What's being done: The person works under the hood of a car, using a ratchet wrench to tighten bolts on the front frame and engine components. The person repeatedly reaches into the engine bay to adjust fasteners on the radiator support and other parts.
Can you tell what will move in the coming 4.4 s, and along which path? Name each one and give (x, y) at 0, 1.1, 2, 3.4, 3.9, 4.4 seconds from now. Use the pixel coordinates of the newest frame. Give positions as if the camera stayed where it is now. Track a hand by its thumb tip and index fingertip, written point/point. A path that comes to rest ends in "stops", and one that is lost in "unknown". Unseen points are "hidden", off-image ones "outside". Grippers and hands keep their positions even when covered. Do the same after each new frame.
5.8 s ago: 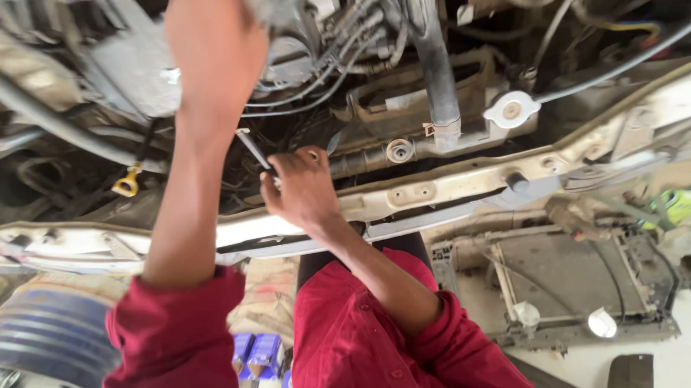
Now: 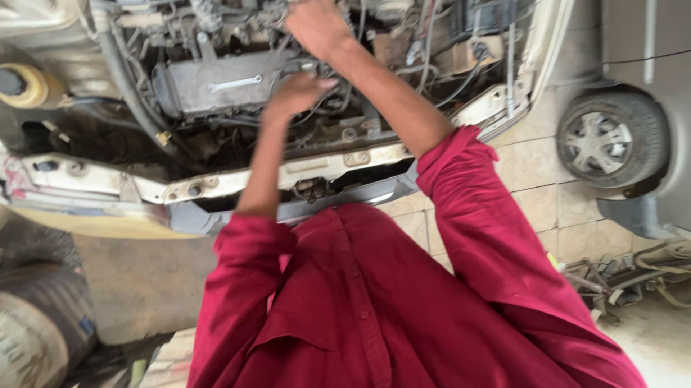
metal socket wrench: (283, 43) (263, 37) (271, 31) (300, 27) (287, 52) (308, 16)
left hand: (324, 70)/(318, 74) (292, 45)/(268, 29) (312, 55)/(304, 61) (304, 56)/(307, 55) (299, 60)/(291, 50) (324, 63)/(315, 48)
right hand: (292, 22)/(294, 24) (278, 25)/(274, 23) (294, 28)/(285, 24) unknown

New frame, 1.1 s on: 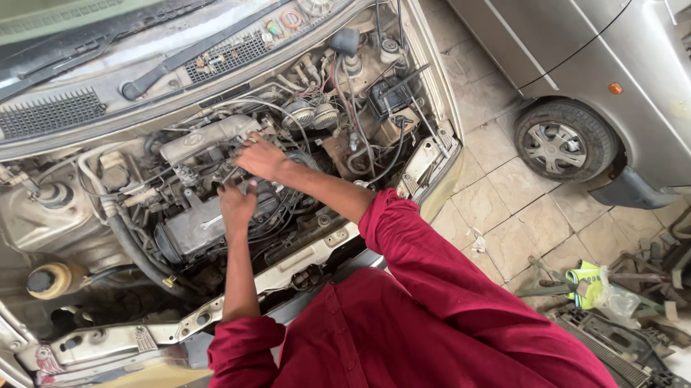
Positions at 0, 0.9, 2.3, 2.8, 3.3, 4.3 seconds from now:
metal socket wrench: (230, 176) (234, 170) (256, 159) (251, 179) (259, 150) (261, 148)
left hand: (254, 174)/(233, 169) (272, 175)/(269, 180) (265, 177)/(268, 176) (262, 182)/(255, 177) (283, 176)/(274, 168) (248, 214)/(251, 211)

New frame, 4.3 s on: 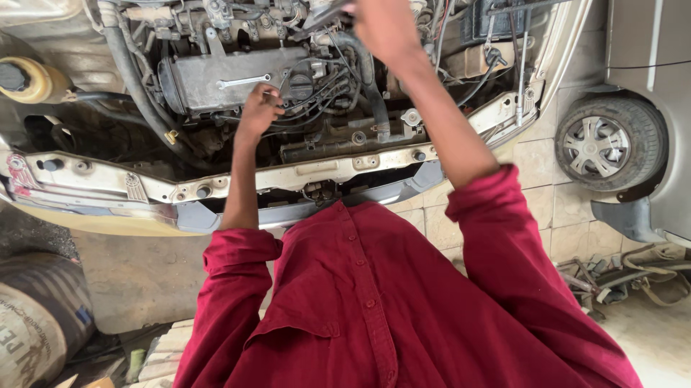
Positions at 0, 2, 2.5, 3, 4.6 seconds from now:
metal socket wrench: (327, 17) (390, 138) (366, 117) (371, 119) (373, 116)
right hand: (361, 12)/(345, 1) (390, 149)/(391, 142) (373, 125)/(374, 119) (372, 127)/(375, 123) (377, 124)/(379, 119)

